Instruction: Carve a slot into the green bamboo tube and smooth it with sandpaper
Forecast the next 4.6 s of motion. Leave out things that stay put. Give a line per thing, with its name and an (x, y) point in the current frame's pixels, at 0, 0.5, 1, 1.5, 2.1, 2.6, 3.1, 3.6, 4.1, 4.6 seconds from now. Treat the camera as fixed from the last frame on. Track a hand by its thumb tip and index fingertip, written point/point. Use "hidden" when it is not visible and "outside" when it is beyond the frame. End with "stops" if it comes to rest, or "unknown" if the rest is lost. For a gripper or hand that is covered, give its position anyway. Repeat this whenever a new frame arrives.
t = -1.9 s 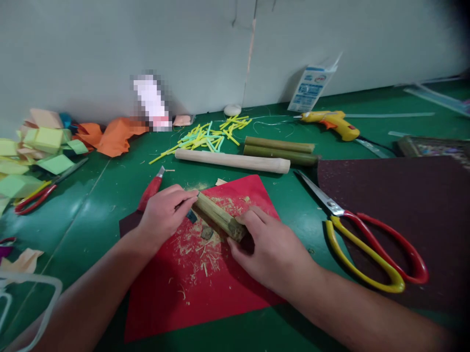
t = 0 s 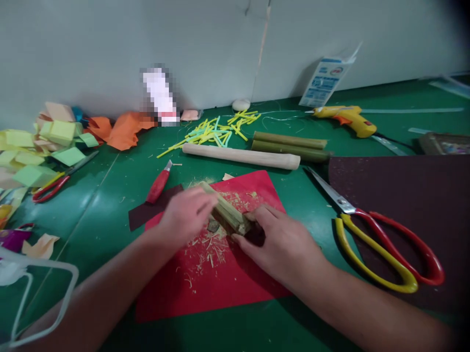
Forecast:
small folded piece of sandpaper: hidden (207, 190) (206, 188) (220, 200) (218, 199) (217, 199) (223, 206) hidden hidden hidden
left hand: (215, 203)/(219, 200) (216, 202)/(219, 200) (216, 201)/(219, 199) (222, 212)/(227, 205) (222, 208)/(224, 206) (224, 210)/(223, 210) (220, 211)/(224, 209) (224, 214)/(225, 218) (223, 210)/(224, 215) (227, 213)/(228, 216)

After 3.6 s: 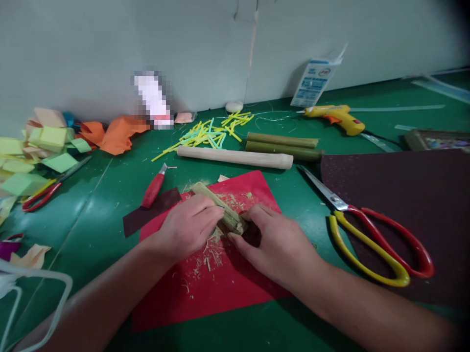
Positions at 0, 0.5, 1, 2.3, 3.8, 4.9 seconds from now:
left hand: (220, 215)/(221, 219) (218, 212)/(220, 216) (223, 215)/(225, 218) (223, 213)/(227, 213) (226, 217)/(227, 219) (232, 221)/(242, 218)

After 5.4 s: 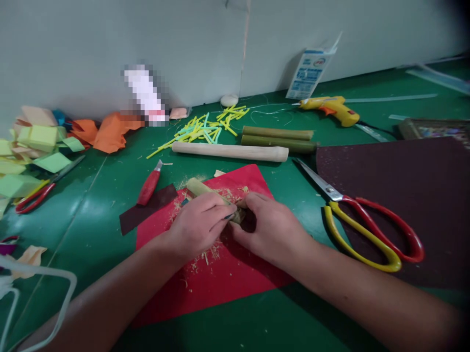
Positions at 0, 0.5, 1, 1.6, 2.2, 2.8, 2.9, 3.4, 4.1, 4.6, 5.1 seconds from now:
green bamboo tube with a slot: (215, 198) (212, 199) (214, 201) (213, 201) (214, 202) (216, 204) (213, 201) (216, 201) (219, 206) stops
small folded piece of sandpaper: (230, 216) (229, 222) (225, 207) (201, 190) (201, 190) (194, 183) (193, 182) hidden hidden hidden (209, 194)
left hand: (228, 218)/(236, 213) (229, 219)/(238, 213) (224, 213)/(230, 209) (207, 200)/(213, 195) (204, 199)/(210, 193) (209, 203)/(215, 197) (199, 193)/(205, 189) (202, 197)/(210, 191) (205, 200)/(211, 194) (204, 198)/(210, 193) (207, 202)/(211, 197)

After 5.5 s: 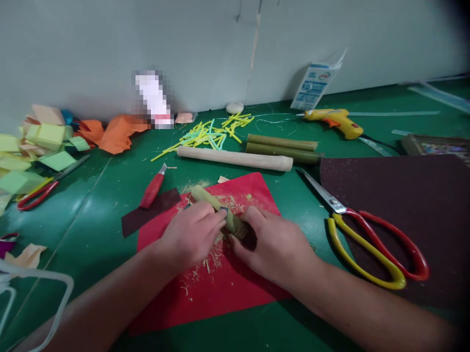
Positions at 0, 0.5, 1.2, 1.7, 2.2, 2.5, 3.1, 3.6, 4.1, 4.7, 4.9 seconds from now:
small folded piece of sandpaper: (224, 210) (204, 196) (221, 209) (204, 194) (202, 189) (207, 194) (201, 189) (203, 191) (211, 198) (206, 192) (203, 192)
left hand: (215, 214)/(219, 209) (209, 208)/(213, 204) (210, 212)/(216, 206) (202, 201)/(206, 195) (204, 201)/(209, 196) stops

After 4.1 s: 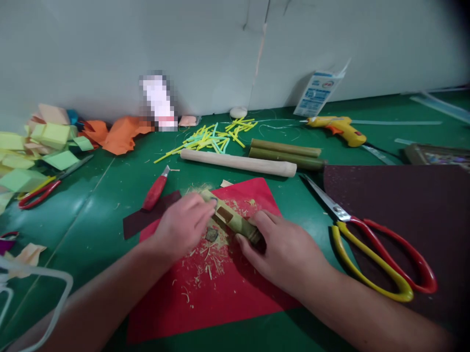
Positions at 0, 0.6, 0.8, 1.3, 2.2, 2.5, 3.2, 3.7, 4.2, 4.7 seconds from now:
small folded piece of sandpaper: (214, 201) (209, 195) (206, 195) (206, 194) (208, 194) (212, 200) (204, 193) (210, 197) stops

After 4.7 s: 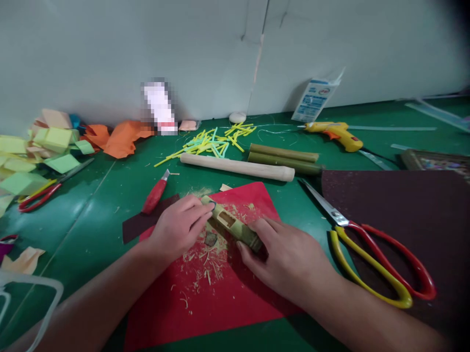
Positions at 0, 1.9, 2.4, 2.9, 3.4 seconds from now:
small folded piece of sandpaper: (211, 204) hidden (220, 214) (217, 211) (209, 201)

